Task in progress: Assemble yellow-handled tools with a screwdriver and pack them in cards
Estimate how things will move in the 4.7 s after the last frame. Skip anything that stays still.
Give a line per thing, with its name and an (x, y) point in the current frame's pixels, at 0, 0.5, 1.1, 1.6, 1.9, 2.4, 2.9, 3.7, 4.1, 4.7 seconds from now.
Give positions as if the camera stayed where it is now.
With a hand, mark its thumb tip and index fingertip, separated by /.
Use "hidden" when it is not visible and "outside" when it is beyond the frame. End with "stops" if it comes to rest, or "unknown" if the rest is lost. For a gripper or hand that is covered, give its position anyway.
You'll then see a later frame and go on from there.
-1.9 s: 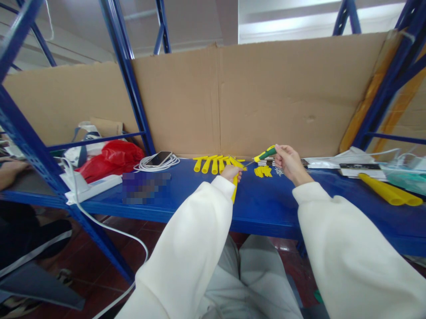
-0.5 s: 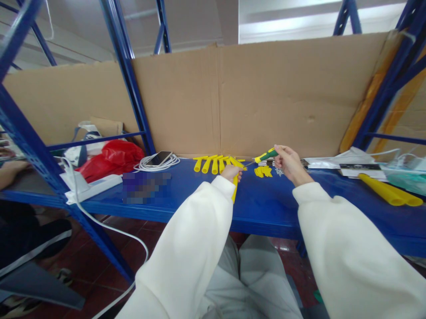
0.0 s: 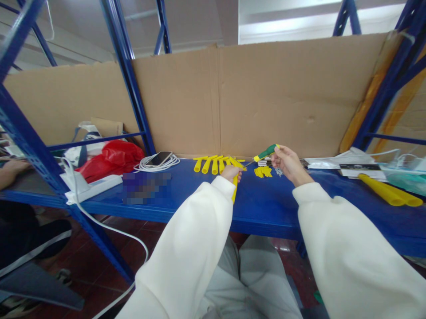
green and yellow screwdriver: (264, 154) (266, 157) (265, 155) (265, 156) (265, 156) (264, 155) (266, 154) (269, 162) (268, 162) (255, 176)
right hand: (271, 146)/(274, 149) (272, 144)/(278, 151) (271, 144)/(274, 151) (271, 144)/(275, 152) (271, 144)/(274, 152) (269, 146)/(272, 150) (270, 145)/(274, 149) (267, 147)/(274, 149) (267, 147)/(274, 152) (257, 172)/(263, 174)

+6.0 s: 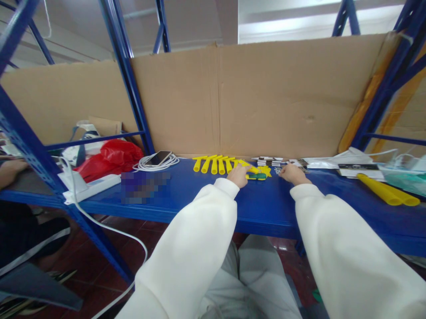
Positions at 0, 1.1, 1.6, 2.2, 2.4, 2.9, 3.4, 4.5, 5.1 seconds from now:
left hand: (242, 176)/(251, 165) (245, 176)/(254, 168) (245, 176)/(256, 169) (246, 172)/(256, 166) (244, 170)/(253, 162) (243, 174)/(252, 158) (243, 174)/(255, 159) (244, 171)/(240, 153) (251, 171)/(247, 153)
right hand: (281, 174)/(280, 176) (258, 171)/(259, 172) (258, 171)/(258, 172) (257, 165)/(257, 164) (258, 164)/(257, 167) (260, 163)/(259, 166) (258, 162)/(260, 166) (283, 172)/(281, 172) (285, 174)/(281, 173)

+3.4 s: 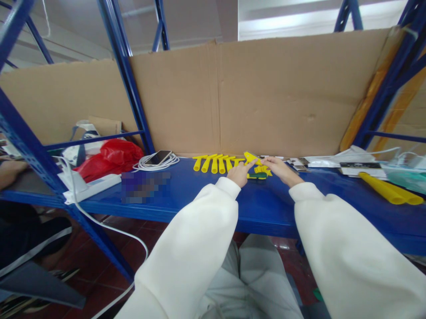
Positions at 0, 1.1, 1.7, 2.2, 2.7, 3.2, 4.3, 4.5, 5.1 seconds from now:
yellow T-shaped scraper handle: (248, 164) (241, 168) (244, 175) (246, 177) stops
left hand: (243, 173)/(256, 158) (244, 170)/(240, 152) (251, 170)/(247, 152) (255, 173)/(252, 156) (256, 174)/(253, 158) (257, 174)/(253, 157) (257, 176)/(256, 157) stops
right hand: (258, 161)/(260, 165) (284, 171)/(281, 171) (286, 172)/(282, 172) (284, 172)/(281, 173) (282, 172)/(280, 173) (283, 172)/(280, 173) (267, 160)/(266, 161) (261, 159)/(263, 161) (259, 159)/(262, 162)

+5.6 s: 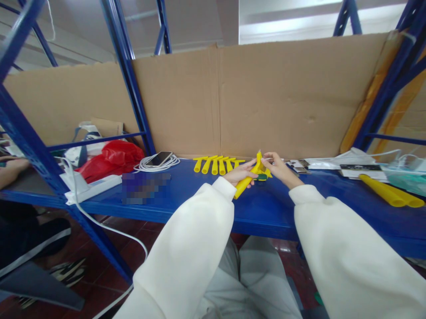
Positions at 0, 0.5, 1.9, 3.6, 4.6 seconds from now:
green and yellow screwdriver: (260, 177) (260, 177) (260, 177) (275, 155) (275, 155)
left hand: (259, 177)/(258, 156) (259, 177)/(259, 157) (258, 174)/(255, 156) (248, 172)/(242, 159) (250, 173)/(245, 160)
right hand: (259, 158)/(262, 156) (258, 158)/(257, 159) (260, 157)/(254, 160) (286, 143)/(285, 149) (285, 142)/(286, 150)

